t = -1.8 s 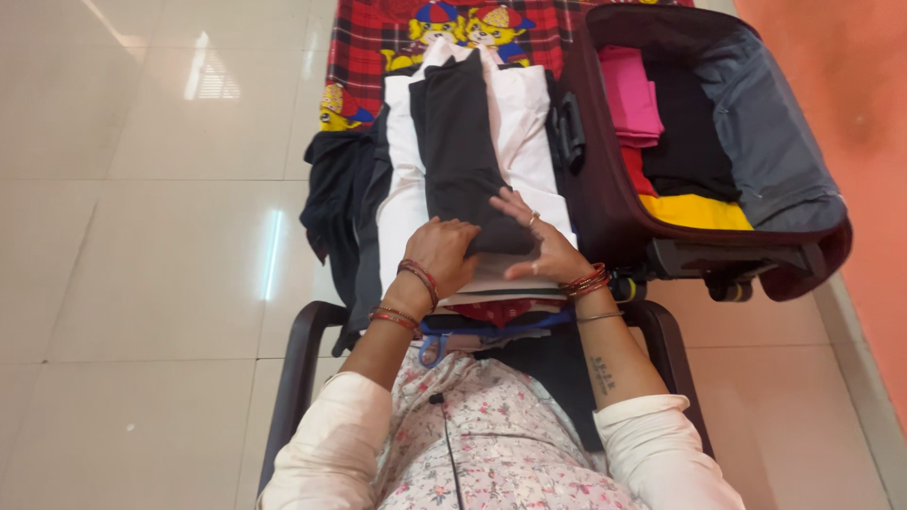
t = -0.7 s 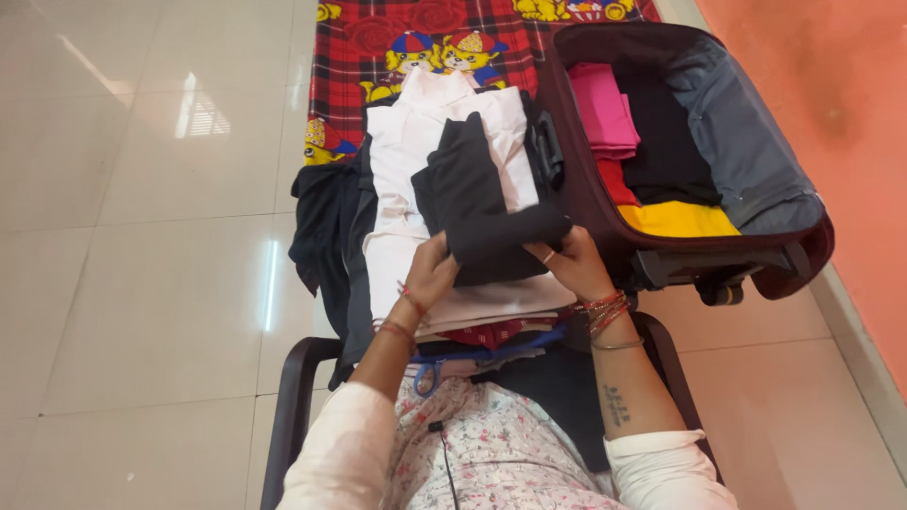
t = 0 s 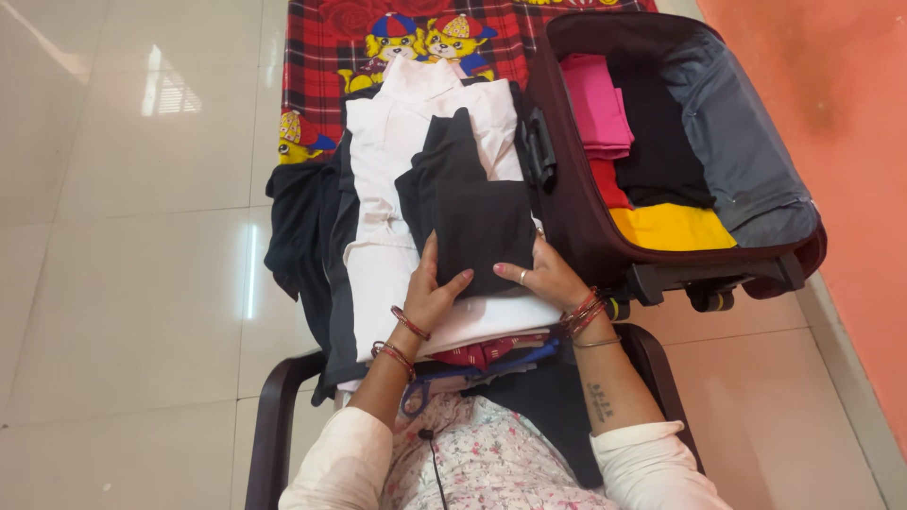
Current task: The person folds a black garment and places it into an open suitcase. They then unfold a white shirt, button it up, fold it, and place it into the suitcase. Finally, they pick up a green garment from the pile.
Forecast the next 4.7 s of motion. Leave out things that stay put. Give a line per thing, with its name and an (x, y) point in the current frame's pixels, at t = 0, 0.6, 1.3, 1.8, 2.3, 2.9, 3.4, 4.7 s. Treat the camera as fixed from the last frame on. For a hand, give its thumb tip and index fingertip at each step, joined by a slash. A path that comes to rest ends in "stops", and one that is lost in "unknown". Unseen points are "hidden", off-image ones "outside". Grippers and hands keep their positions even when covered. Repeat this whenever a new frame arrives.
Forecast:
black garment: (468, 210) (450, 192) (447, 189) (447, 185) (446, 186) (446, 195) (455, 183) (673, 154)
left hand: (470, 274)/(438, 227) (437, 214)/(419, 189) (444, 214)/(419, 177) (465, 231)/(439, 196) (463, 229)/(421, 201) (440, 216)/(404, 215) (445, 219)/(417, 194) (650, 185)/(629, 120)
right hand: (497, 268)/(500, 221) (470, 194)/(491, 175) (474, 181)/(481, 153) (430, 196)/(432, 169) (431, 189)/(437, 153) (463, 198)/(497, 180) (462, 185)/(491, 174) (692, 150)/(700, 131)

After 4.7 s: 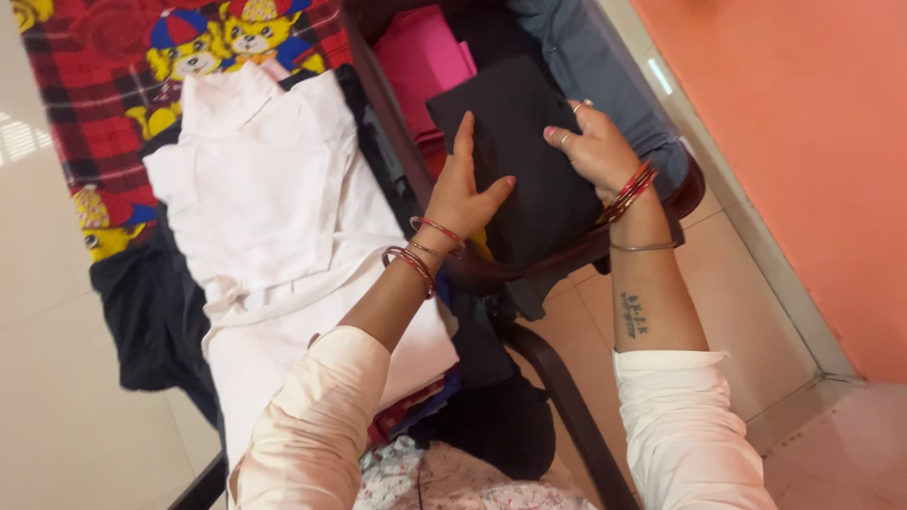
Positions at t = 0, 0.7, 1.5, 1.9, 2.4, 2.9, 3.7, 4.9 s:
black garment: (517, 159) (487, 186) (478, 183) (493, 190) stops
white button-up shirt: (291, 262) (291, 262) (291, 262) (291, 262) (291, 262) (317, 272) (319, 274) (311, 275)
left hand: (512, 183)/(465, 110) (480, 236)/(475, 227) (367, 219)/(310, 181) (334, 250)/(282, 213) (295, 247)/(286, 229) (213, 269)/(230, 240) (282, 260)/(252, 244) (294, 256)/(260, 235)
right hand: (546, 122)/(550, 91) (506, 212)/(520, 182) (482, 228)/(473, 182) (491, 210)/(481, 170) (335, 266)/(329, 211) (324, 273)/(322, 222) (325, 278)/(327, 227) (326, 275)/(317, 233)

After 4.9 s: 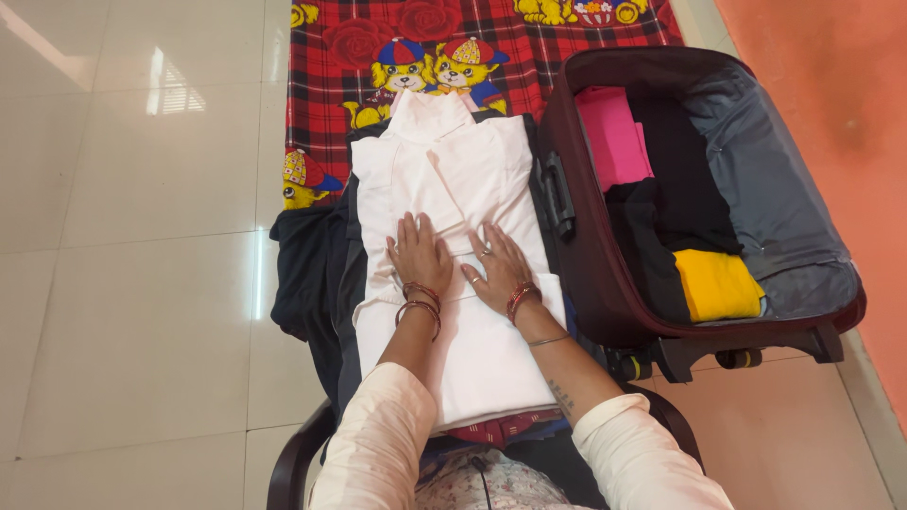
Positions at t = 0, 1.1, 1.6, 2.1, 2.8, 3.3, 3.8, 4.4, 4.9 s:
white button-up shirt: (453, 262) (448, 263) (442, 263) (443, 255) (442, 256) (449, 254) (443, 244) (442, 259) (440, 274)
left hand: (439, 243)/(421, 216) (408, 234)/(397, 224) (348, 241)/(357, 232) (346, 237)/(354, 234) (354, 231)/(354, 228) (474, 211)/(461, 184) (452, 303)/(433, 256) (440, 313)/(422, 302) (443, 404)/(445, 386)
right hand: (465, 267)/(472, 229) (462, 270)/(475, 228) (422, 251)/(431, 208) (538, 193)/(524, 183) (447, 237)/(466, 189) (458, 242)/(471, 187) (450, 237)/(475, 181) (490, 303)/(520, 253) (538, 337)/(523, 301)

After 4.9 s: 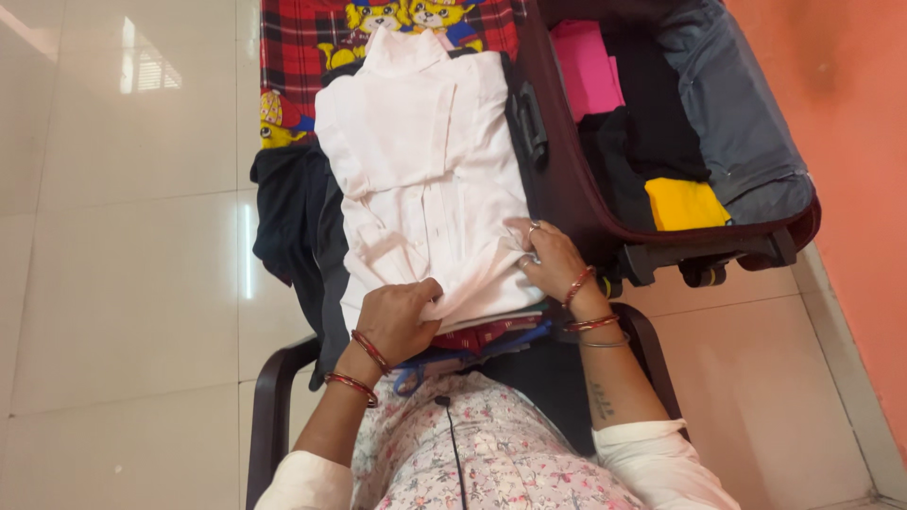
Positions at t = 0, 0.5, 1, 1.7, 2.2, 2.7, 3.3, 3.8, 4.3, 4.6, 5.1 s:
white button-up shirt: (429, 198) (434, 218) (437, 216) (431, 216) (433, 214) (430, 213) (434, 207) (438, 184) (429, 169) (423, 176) (421, 189)
left hand: (434, 316)/(435, 299) (445, 402)/(429, 370) (425, 270)/(412, 255) (373, 153)/(371, 159) (364, 175)/(329, 168) (368, 173)/(321, 159) (324, 147)/(313, 148) (432, 179)/(397, 129) (407, 249)/(356, 205) (363, 270)/(357, 250) (388, 284)/(368, 306)
right hand: (524, 262)/(509, 229) (544, 357)/(542, 321) (508, 328)/(522, 309) (438, 213)/(455, 178) (451, 132)/(448, 124) (464, 153)/(476, 102) (497, 120)/(506, 113) (454, 155)/(471, 103) (458, 212)/(464, 172) (473, 319)/(462, 256) (529, 306)/(520, 293)

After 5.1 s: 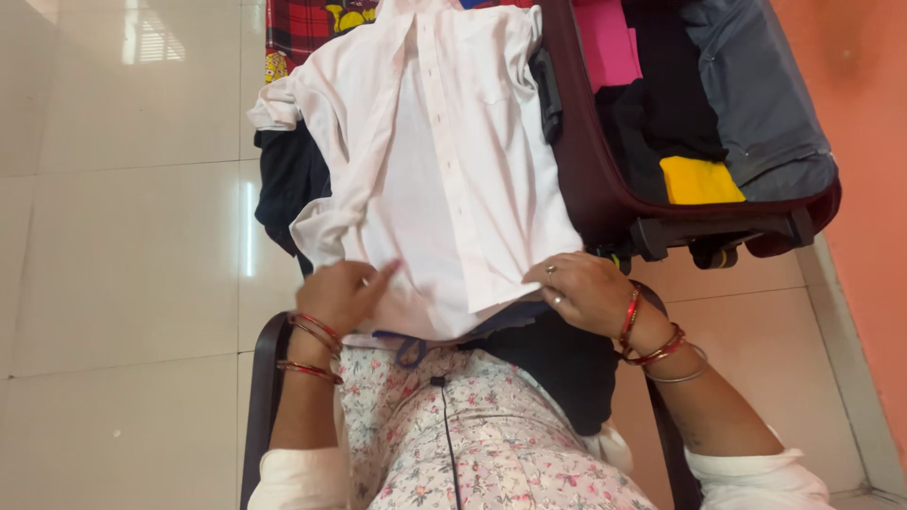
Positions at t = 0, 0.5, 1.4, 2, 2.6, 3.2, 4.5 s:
left hand: (395, 264)/(372, 286) (330, 230)/(312, 230) (407, 242)/(400, 239) (428, 218)/(428, 220) (418, 220)/(419, 208) (433, 212)/(421, 216) (445, 207)/(437, 217)
right hand: (539, 294)/(529, 279) (460, 230)/(471, 207) (469, 204)/(469, 202) (446, 215)/(466, 218) (474, 192)/(470, 187) (446, 218)/(453, 212) (449, 216)/(452, 202)

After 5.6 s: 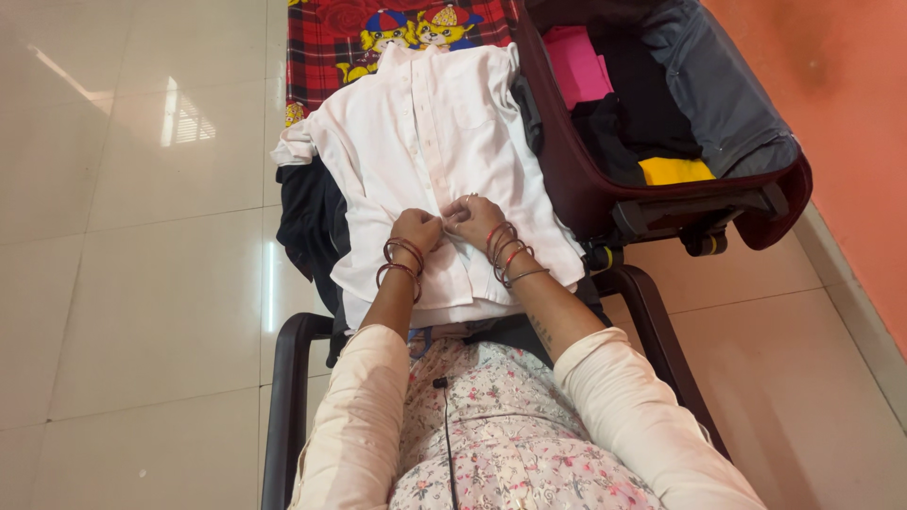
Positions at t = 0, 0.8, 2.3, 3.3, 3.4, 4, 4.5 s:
white button-up shirt: (437, 178) (436, 181) (426, 188) (426, 207) stops
left hand: (438, 221)/(439, 232) (441, 220)/(433, 228) (354, 316)/(358, 314) (406, 370)/(400, 348) (409, 319)/(404, 313) (421, 227)/(420, 224) (428, 228)/(421, 230)
right hand: (448, 227)/(448, 215) (445, 227)/(450, 217) (526, 309)/(491, 238) (566, 327)/(556, 272) (548, 321)/(529, 232) (436, 238)/(450, 217) (437, 227)/(442, 217)

